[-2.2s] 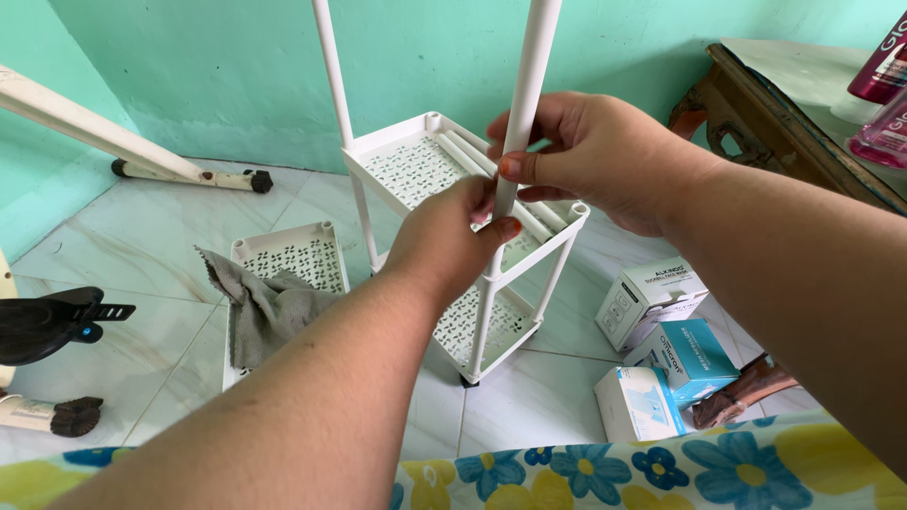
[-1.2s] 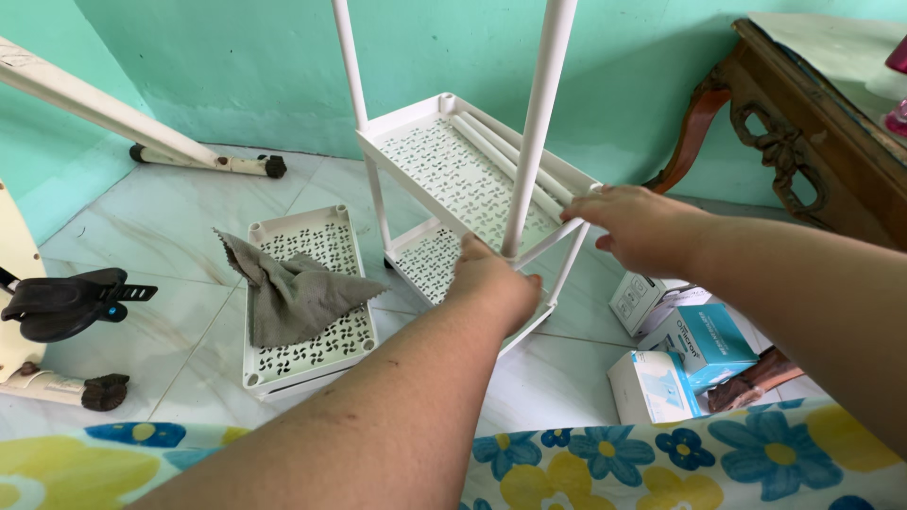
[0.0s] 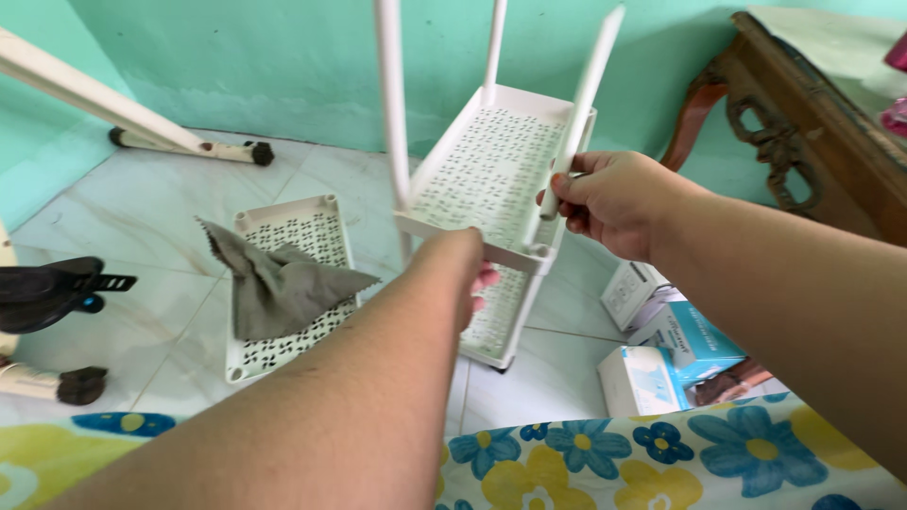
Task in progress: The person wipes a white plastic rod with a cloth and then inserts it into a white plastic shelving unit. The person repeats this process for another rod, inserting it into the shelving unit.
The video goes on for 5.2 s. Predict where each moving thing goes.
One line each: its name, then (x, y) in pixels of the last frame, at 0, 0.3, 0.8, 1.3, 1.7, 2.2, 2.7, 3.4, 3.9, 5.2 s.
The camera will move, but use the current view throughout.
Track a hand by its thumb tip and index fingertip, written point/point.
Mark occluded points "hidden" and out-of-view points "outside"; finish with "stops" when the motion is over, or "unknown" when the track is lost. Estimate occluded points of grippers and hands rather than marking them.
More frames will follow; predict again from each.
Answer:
white plastic shelving unit: (489, 198) (479, 193) (479, 190) (478, 193) (472, 191) (472, 190) (471, 193) (474, 184) (470, 181) (480, 193)
white plastic rod: (581, 111) (638, 115) (570, 100) (568, 108) (562, 110) (554, 106) (557, 117) (552, 106) (552, 96) (553, 119)
left hand: (473, 240)/(484, 244) (479, 236)/(485, 241) (480, 242)/(428, 244) (483, 247)/(490, 239) (469, 247)/(482, 250) (468, 277)/(481, 244) (473, 290)/(486, 243) (465, 293)/(480, 239) (463, 292)/(483, 243) (556, 298)/(473, 220)
right hand: (548, 176)/(539, 175) (540, 217)/(536, 203) (527, 246)/(526, 232) (518, 171)/(523, 138) (497, 123)/(516, 150) (490, 126)/(513, 146) (489, 173)/(511, 166) (503, 144)/(507, 157) (500, 154)/(536, 163) (547, 239)/(528, 218)

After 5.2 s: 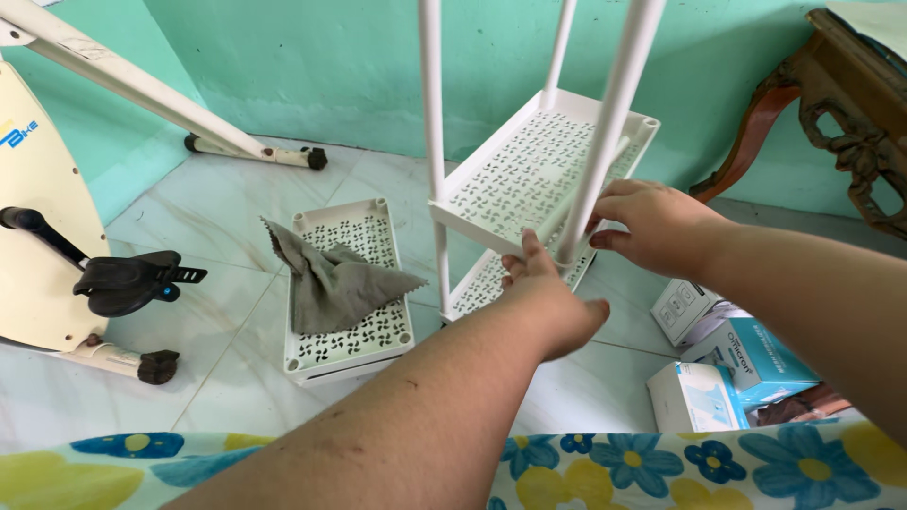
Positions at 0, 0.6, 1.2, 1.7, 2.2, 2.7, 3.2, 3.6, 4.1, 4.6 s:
white plastic shelving unit: (531, 198) (536, 227) (547, 228) (563, 234) (554, 233) (553, 229) stops
white plastic rod: (432, 99) (440, 80) (452, 69) stops
white plastic rod: (611, 125) (427, 113) (400, 111) (405, 103) stops
white plastic rod: (570, 203) (570, 203) (564, 244) (688, 100) (875, 127) (870, 127) (906, 96) (889, 114) outside (894, 103)
left hand: (609, 307)/(524, 226) (456, 228)/(440, 200) (432, 219)/(427, 218) (550, 260)/(535, 225) (541, 318)/(601, 231) (578, 309)/(615, 231) (587, 311)/(633, 232) (584, 327)/(630, 235) stops
right hand: (600, 247)/(580, 225) (583, 226)/(578, 218) (587, 248)/(576, 252) (665, 146)/(655, 125) (760, 181)/(768, 163) (749, 209)/(741, 193) (736, 213)/(732, 194) (747, 128)/(758, 143) (738, 138)/(757, 159) (748, 105)/(764, 120)

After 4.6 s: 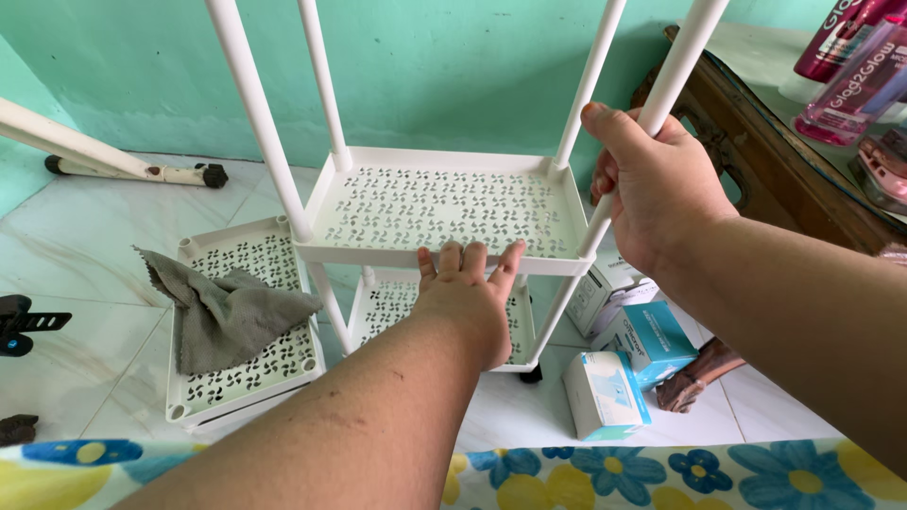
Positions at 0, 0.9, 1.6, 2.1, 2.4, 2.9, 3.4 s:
left hand: (480, 335)/(515, 238) (479, 328)/(516, 235) (522, 325)/(516, 240) (550, 302)/(517, 240) (549, 300)/(519, 238) (550, 304)/(518, 240) (548, 312)/(519, 239)
right hand: (592, 115)/(607, 128) (578, 156)/(624, 146) (616, 122)/(623, 127) (590, 118)/(612, 137) (596, 103)/(608, 116) (603, 107)/(630, 106) (621, 101)/(646, 102)

